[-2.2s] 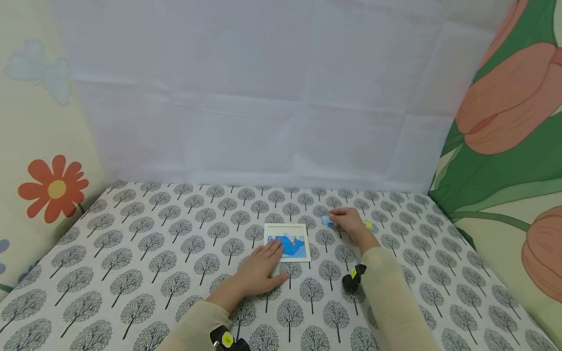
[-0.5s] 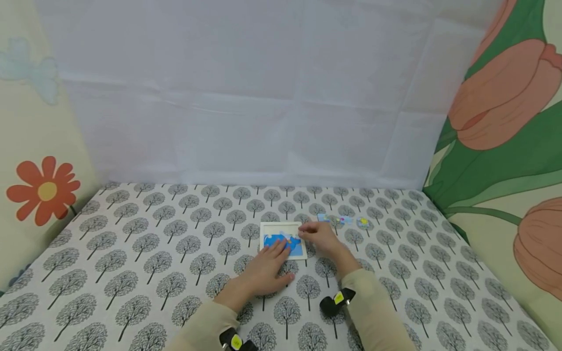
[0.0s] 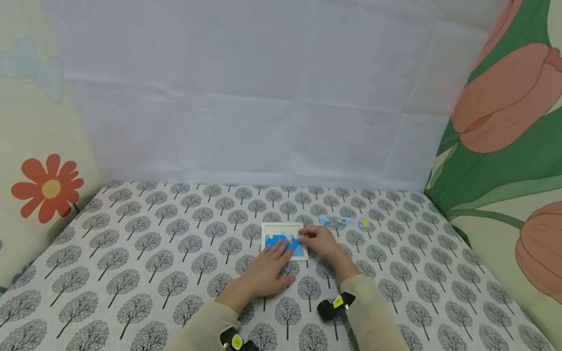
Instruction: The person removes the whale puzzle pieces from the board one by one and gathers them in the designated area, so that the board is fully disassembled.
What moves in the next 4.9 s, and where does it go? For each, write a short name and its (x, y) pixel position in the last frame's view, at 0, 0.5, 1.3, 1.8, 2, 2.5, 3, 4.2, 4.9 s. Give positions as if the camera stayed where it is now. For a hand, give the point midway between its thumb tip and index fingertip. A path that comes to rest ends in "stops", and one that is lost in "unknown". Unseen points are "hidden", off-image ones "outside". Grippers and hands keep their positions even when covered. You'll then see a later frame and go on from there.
blue whale-tail puzzle piece: (297, 240) (296, 240) (296, 240) (296, 239) (296, 239) (297, 238) (298, 239) (308, 228) (335, 223)
right hand: (281, 233) (280, 235) (280, 235) (280, 234) (280, 234) (280, 236) (279, 237) (290, 226) (317, 222)

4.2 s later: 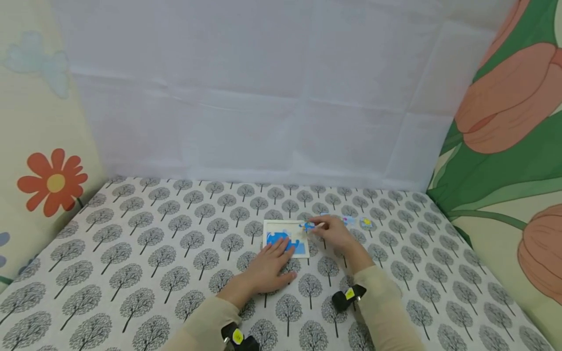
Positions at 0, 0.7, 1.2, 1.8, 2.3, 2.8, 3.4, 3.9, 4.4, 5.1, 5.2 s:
blue whale-tail puzzle piece: (309, 226) (337, 222) (360, 223) (372, 230) (373, 234) (372, 238) stops
right hand: (291, 224) (319, 220) (342, 221) (354, 227) (355, 232) (353, 234) (353, 235) (356, 228) (346, 216) (307, 216) (300, 217)

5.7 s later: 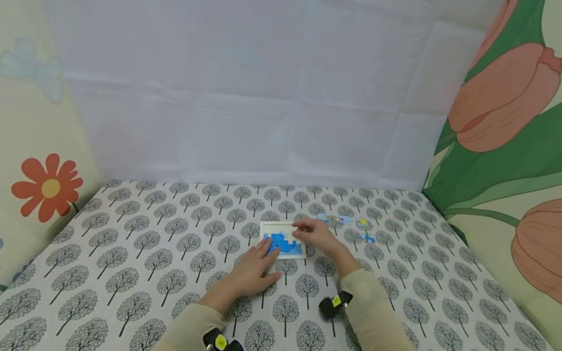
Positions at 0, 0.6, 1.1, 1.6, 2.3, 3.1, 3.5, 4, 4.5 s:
blue whale-body puzzle piece: (281, 239) (281, 239) (280, 238) (281, 238) (281, 238) (283, 234) (285, 231) (302, 225) (322, 226)
right hand: (274, 227) (269, 234) (268, 235) (268, 234) (268, 235) (269, 233) (272, 228) (288, 223) (307, 223)

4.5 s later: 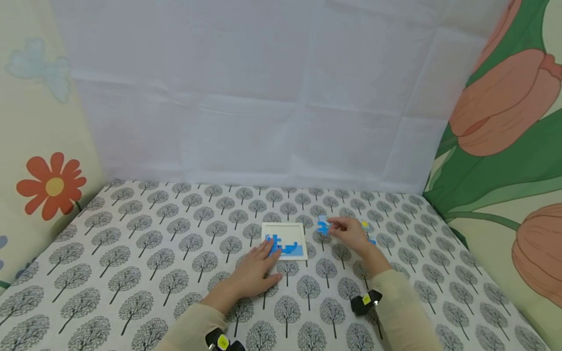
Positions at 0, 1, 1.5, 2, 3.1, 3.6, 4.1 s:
blue whale-body puzzle piece: (323, 227) (350, 234) stops
right hand: (309, 224) (335, 230) (336, 233) (336, 234) (336, 233) (331, 226) (304, 224)

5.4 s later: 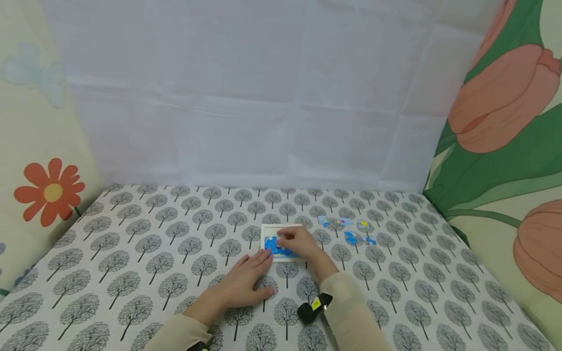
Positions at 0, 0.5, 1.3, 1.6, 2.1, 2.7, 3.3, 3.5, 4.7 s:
blue whale-head puzzle piece: (271, 241) (271, 241) (272, 241) (272, 240) (273, 238) (279, 231) (299, 225) (306, 226) (328, 234)
right hand: (259, 235) (257, 237) (257, 239) (257, 238) (257, 236) (263, 229) (282, 223) (290, 224) (312, 233)

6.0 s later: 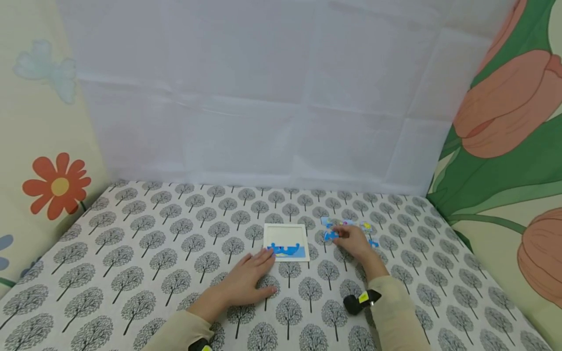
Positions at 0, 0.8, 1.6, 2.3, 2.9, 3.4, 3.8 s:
left hand: (258, 269) (258, 267) (268, 263) (271, 266) unknown
right hand: (313, 233) (308, 224) (288, 236) (281, 245) stops

